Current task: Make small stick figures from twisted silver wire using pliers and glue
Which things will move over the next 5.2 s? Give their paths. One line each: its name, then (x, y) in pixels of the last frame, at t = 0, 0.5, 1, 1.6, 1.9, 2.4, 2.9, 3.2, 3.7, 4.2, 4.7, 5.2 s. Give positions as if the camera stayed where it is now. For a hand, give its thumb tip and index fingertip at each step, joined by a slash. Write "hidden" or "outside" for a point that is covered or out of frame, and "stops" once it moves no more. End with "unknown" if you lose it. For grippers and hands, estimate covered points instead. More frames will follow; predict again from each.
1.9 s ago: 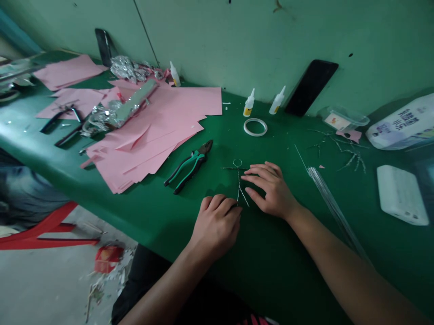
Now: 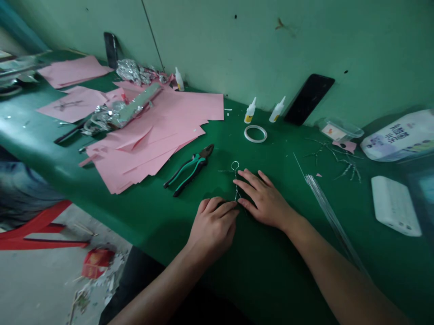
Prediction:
silver wire stick figure: (237, 183) (235, 184) (235, 182) (244, 167) (241, 170) (240, 170) (240, 173) (243, 172) (239, 176) stops
left hand: (235, 217)/(242, 213) (236, 162)/(234, 157) (239, 166)/(236, 166) (240, 153)/(238, 156) (241, 165)/(236, 163) (243, 165)/(234, 162) (238, 165)/(232, 162) (237, 163)/(234, 159) (226, 166)/(231, 160) (228, 163)/(236, 162) (238, 190)/(243, 184) (237, 200)/(242, 198)
right hand: (240, 198)/(234, 181) (240, 200)/(232, 182) (240, 200)/(232, 183) (250, 181)/(248, 178) (250, 182)/(248, 181) (254, 182)/(251, 181) (252, 186)/(250, 185) (257, 179)/(253, 186) (247, 190)/(245, 187) (243, 197)/(237, 192) (246, 190)/(240, 178) (250, 183)/(246, 174)

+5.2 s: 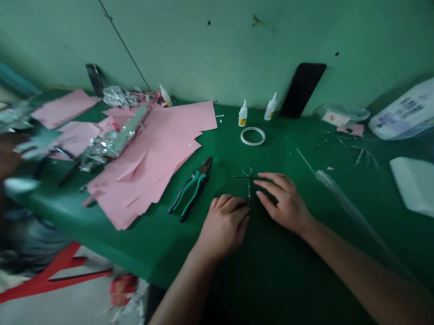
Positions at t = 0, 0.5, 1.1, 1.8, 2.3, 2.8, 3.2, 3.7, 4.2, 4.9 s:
left hand: (249, 216)/(254, 211) (250, 210)/(253, 202) (247, 209)/(251, 200) (246, 207)/(250, 200) (244, 208)/(245, 194) (226, 227)/(225, 236) (245, 249)/(251, 221) (234, 232)/(241, 213) (237, 236)/(244, 214) (236, 229)/(239, 206)
right hand: (260, 194)/(254, 184) (266, 186)/(265, 176) (253, 205)/(246, 191) (253, 200)/(244, 188) (274, 195)/(268, 190) (303, 242)/(297, 236) (255, 227)/(247, 207) (254, 227)/(246, 207) (249, 202)/(249, 195) (252, 201)/(245, 195)

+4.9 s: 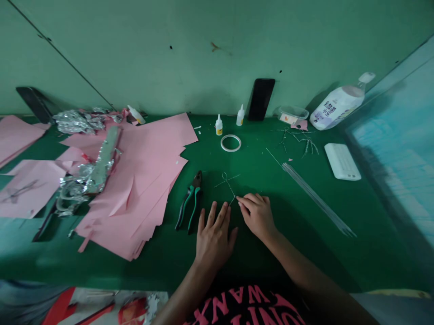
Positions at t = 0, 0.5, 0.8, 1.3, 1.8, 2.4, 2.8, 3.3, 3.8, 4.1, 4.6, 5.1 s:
silver wire stick figure: (231, 189) (234, 191) (234, 191) (236, 192) (236, 193) (236, 191) (236, 191) (236, 191) (236, 191) (237, 192) (237, 205) (237, 222)
left hand: (234, 227)/(232, 207) (232, 227)/(232, 208) (241, 228)/(239, 208) (238, 227)/(238, 209) (237, 227)/(236, 208) (230, 223)/(230, 208) (230, 223)/(232, 210) (230, 223)/(232, 210) (229, 223)/(232, 210) (229, 222)/(231, 211) (239, 212)/(235, 209) (245, 206)/(246, 193)
right hand: (241, 201)/(235, 197) (247, 196)/(242, 191) (232, 195)/(227, 181) (236, 196)/(231, 181) (238, 198)/(231, 184) (242, 191)/(238, 180) (244, 185)/(239, 177) (240, 187)/(238, 176) (238, 178)/(238, 170) (232, 176)/(233, 171) (231, 187)/(231, 180) (233, 182)/(241, 187)

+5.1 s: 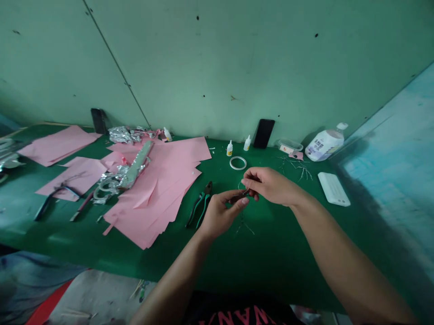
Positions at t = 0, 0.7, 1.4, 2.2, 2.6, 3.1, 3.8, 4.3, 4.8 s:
silver wire stick figure: (242, 208) (236, 209) (246, 217) (258, 208) (250, 204) (252, 206) (255, 206) (245, 203) (252, 202)
left hand: (248, 198)/(249, 194) (244, 199)/(248, 216) (253, 206)/(253, 229) (261, 197)/(259, 207) (251, 222)/(250, 211) (241, 219)/(246, 215) (245, 222)/(248, 220) (246, 216)/(246, 215) (249, 212)/(249, 214)
right hand: (241, 181)/(246, 186) (239, 186)/(236, 190) (258, 212)/(243, 203) (280, 216)/(275, 210) (264, 225)/(258, 218) (257, 229)/(247, 217) (259, 224)/(253, 216) (251, 213)/(244, 208) (253, 213)/(248, 209)

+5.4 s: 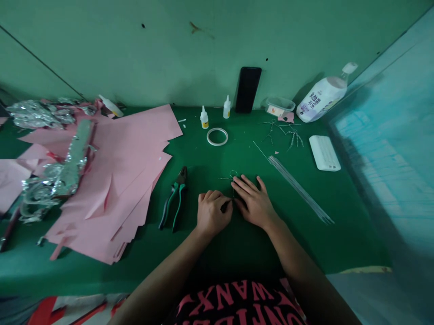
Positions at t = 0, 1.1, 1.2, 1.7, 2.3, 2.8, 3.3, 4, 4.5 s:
left hand: (231, 201)/(232, 202) (239, 215)/(245, 206) (238, 214)/(244, 205) (239, 213)/(244, 199) (231, 204)/(231, 202) (221, 202)/(222, 204) (227, 206)/(228, 207) (227, 208)/(229, 206) (228, 205)/(231, 202)

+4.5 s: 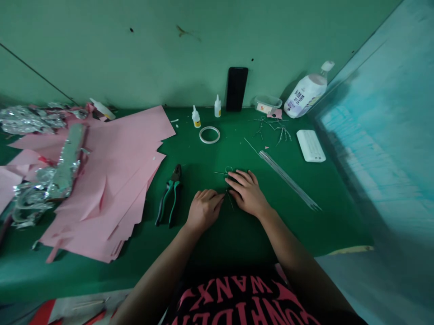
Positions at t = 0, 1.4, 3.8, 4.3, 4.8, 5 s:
left hand: (222, 199)/(225, 196) (222, 197)/(223, 198) (159, 233)/(160, 224) (159, 233)/(160, 225) (161, 232)/(161, 223) (164, 230)/(165, 222)

